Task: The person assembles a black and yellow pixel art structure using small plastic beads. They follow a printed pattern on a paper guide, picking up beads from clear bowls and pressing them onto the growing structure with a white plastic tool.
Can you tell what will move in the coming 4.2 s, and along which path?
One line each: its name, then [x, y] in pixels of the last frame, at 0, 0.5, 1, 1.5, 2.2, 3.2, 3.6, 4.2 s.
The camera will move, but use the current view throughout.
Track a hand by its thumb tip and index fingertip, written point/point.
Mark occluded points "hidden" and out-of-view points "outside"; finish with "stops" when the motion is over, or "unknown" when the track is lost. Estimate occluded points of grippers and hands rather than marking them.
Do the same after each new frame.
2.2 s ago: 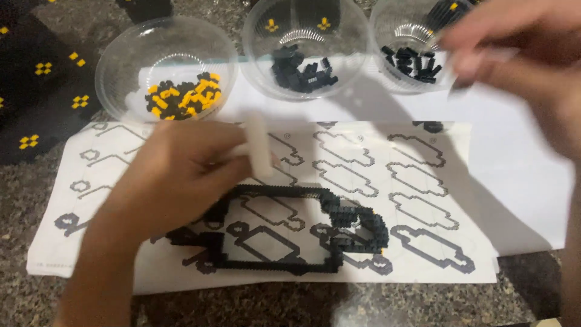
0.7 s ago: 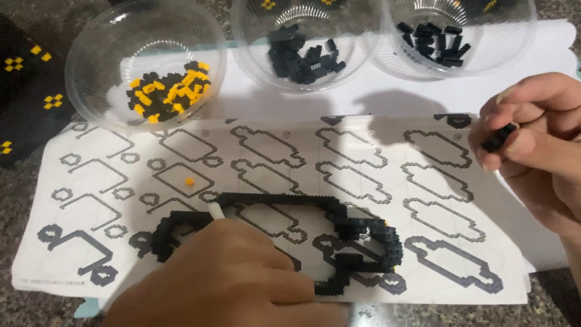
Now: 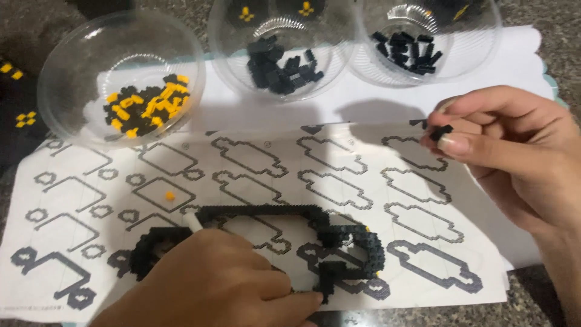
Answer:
white plastic mallet: [195, 224] [201, 218] [287, 250] [306, 296] outside outside outside outside
black and yellow brick frame: [261, 253] [265, 253] [260, 260] [260, 260] [260, 260] [266, 248] [275, 256] [276, 260]
narrow black brick: [441, 134] [427, 160] [413, 193] [373, 212] [342, 244] [344, 291] [343, 290] hidden
left hand: [319, 325]/[307, 308] [329, 319]/[284, 315] [264, 248]/[317, 198] [321, 240]/[347, 234] [301, 301]/[333, 278] [323, 306]/[310, 279] [347, 317]/[324, 289] [343, 320]/[333, 285]
right hand: [451, 148]/[449, 111] [437, 175]/[437, 156] [425, 187]/[427, 157] [390, 209]/[378, 158] [355, 250]/[345, 214] [351, 292]/[321, 244] [349, 294]/[322, 251] [362, 303]/[328, 252]

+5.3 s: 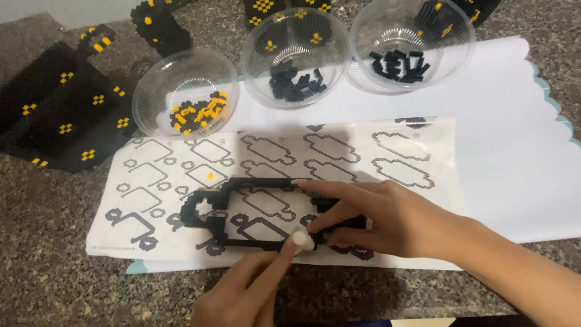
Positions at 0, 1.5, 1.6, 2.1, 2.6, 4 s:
white plastic mallet: [300, 243] [307, 282] [316, 265] [298, 222] [317, 205] [302, 230]
left hand: [282, 278]/[298, 232] [303, 286]/[301, 257] [320, 279]/[317, 254] [306, 234]/[303, 225] [309, 226]/[312, 210] [284, 244]/[292, 228]
right hand: [333, 244]/[303, 182] [333, 238]/[304, 209] [334, 239]/[308, 211] [335, 243]/[309, 199] [334, 241]/[309, 175] [318, 243]/[312, 158]

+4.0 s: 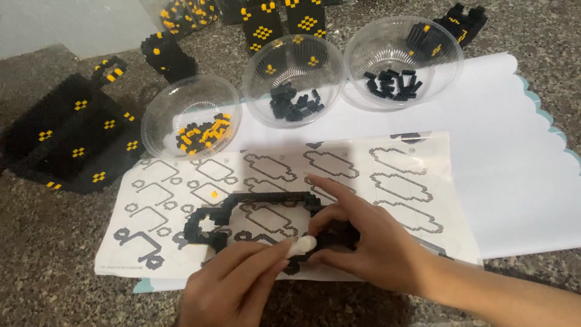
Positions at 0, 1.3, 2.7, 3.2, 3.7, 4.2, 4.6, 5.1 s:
white plastic mallet: [300, 247] [300, 245] [287, 170] [311, 184] [266, 142] [288, 159] [290, 173] [276, 173]
black and yellow brick frame: [271, 227] [272, 227] [342, 190] [328, 161] [386, 200] [313, 212] [325, 177] [307, 193]
left hand: [283, 261]/[290, 245] [283, 259]/[292, 238] [295, 212]/[291, 155] [323, 207]/[303, 152] [286, 164]/[283, 151] [306, 192]/[300, 160] [310, 260]/[288, 175] [274, 249]/[273, 168]
right hand: [316, 259]/[308, 176] [319, 264]/[308, 191] [359, 228]/[377, 164] [350, 190]/[369, 101] [410, 135]/[344, 133] [348, 202]/[320, 151] [364, 181]/[355, 121] [396, 139]/[370, 129]

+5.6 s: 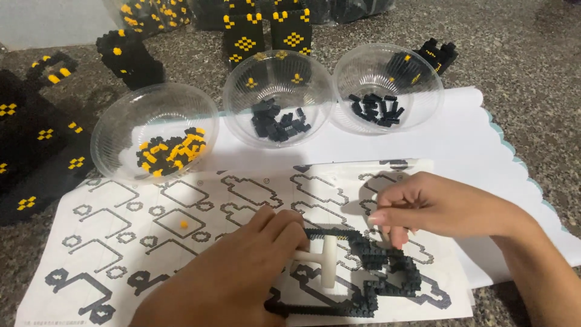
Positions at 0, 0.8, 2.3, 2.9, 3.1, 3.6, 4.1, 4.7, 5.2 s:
white plastic mallet: [316, 259] [297, 261] [242, 169] [244, 168] [241, 165] [95, 191] [74, 184] [20, 163] [27, 160]
black and yellow brick frame: [322, 272] [311, 266] [302, 267] stops
left hand: outside/[300, 255] [272, 326]/[279, 251] [253, 178]/[229, 180] [252, 177]/[229, 179] [250, 176]/[229, 178] [138, 136]/[120, 160] [104, 121]/[95, 161] [50, 105]/[68, 147] [51, 112]/[62, 153]
right hand: [373, 220]/[386, 243] [368, 178]/[363, 182] [397, 142]/[400, 124] [390, 154]/[391, 135] [388, 149]/[390, 122] [182, 157]/[184, 153] [176, 150]/[176, 151] [174, 133]/[155, 137] [173, 145]/[179, 143]

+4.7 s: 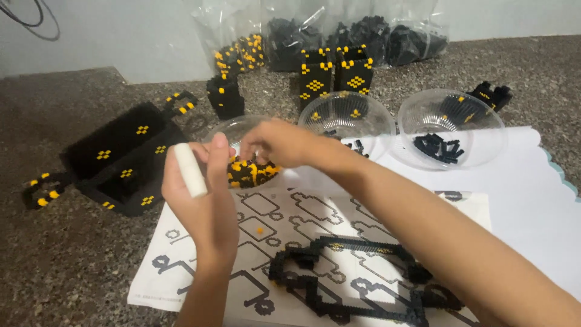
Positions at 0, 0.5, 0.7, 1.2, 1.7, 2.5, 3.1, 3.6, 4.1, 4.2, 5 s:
white plastic mallet: [191, 170] [198, 169] [195, 168] [258, 213] [271, 224] [206, 141] [217, 144] [304, 190] [351, 256] [361, 270] [346, 206]
tiny black brick: hidden hidden hidden hidden hidden hidden [321, 114] [472, 184] [470, 173] [475, 171] [481, 169]
left hand: [216, 134]/[213, 161] [213, 138]/[210, 165] [210, 135]/[207, 165] [265, 241]/[263, 218] [268, 232]/[265, 231] [216, 146]/[212, 141] [223, 147]/[219, 137] [321, 196]/[330, 198] [362, 230]/[353, 225] [366, 232]/[357, 223] [355, 222]/[354, 202]
right hand: [258, 155]/[243, 157] [255, 164]/[258, 163] [252, 165]/[255, 166] [253, 166]/[250, 170] [259, 166]/[248, 176] [258, 164]/[247, 174] [327, 112]/[314, 107] [478, 189]/[463, 181] [476, 171]/[462, 168] [483, 170]/[468, 168] [490, 170]/[477, 167]

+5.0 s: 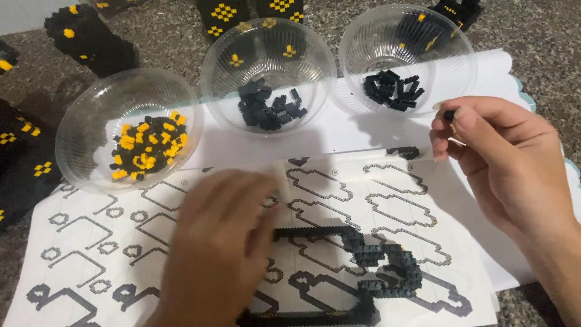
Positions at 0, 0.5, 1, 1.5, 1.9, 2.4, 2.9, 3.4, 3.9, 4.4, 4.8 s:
white plastic mallet: [277, 186] [256, 193] stops
black and yellow brick frame: [304, 277] [294, 266] [286, 260] [281, 259] [279, 261] [278, 262] [279, 263] [277, 261] [278, 257] [279, 263] [279, 262]
tiny black brick: [449, 115] [436, 125] [358, 257] [357, 260] [357, 261] [357, 262] [357, 262] hidden hidden hidden hidden
left hand: [283, 214]/[281, 185] [276, 229]/[284, 211] [362, 291]/[345, 236] [347, 274]/[344, 248] [349, 263]/[343, 251] [343, 270]/[341, 255] [343, 270]/[340, 257] [330, 260]/[343, 259] [358, 258]/[362, 265] [340, 284]/[356, 259] [322, 272]/[348, 254]
right hand: [461, 115]/[444, 112] [443, 135]/[432, 120] [368, 263]/[360, 249] [367, 256]/[366, 255] [365, 258]/[367, 257] [362, 258]/[369, 262] [363, 262]/[367, 261] [365, 260]/[373, 262] [372, 258]/[372, 261] [368, 269]/[368, 254] [367, 272]/[368, 256]

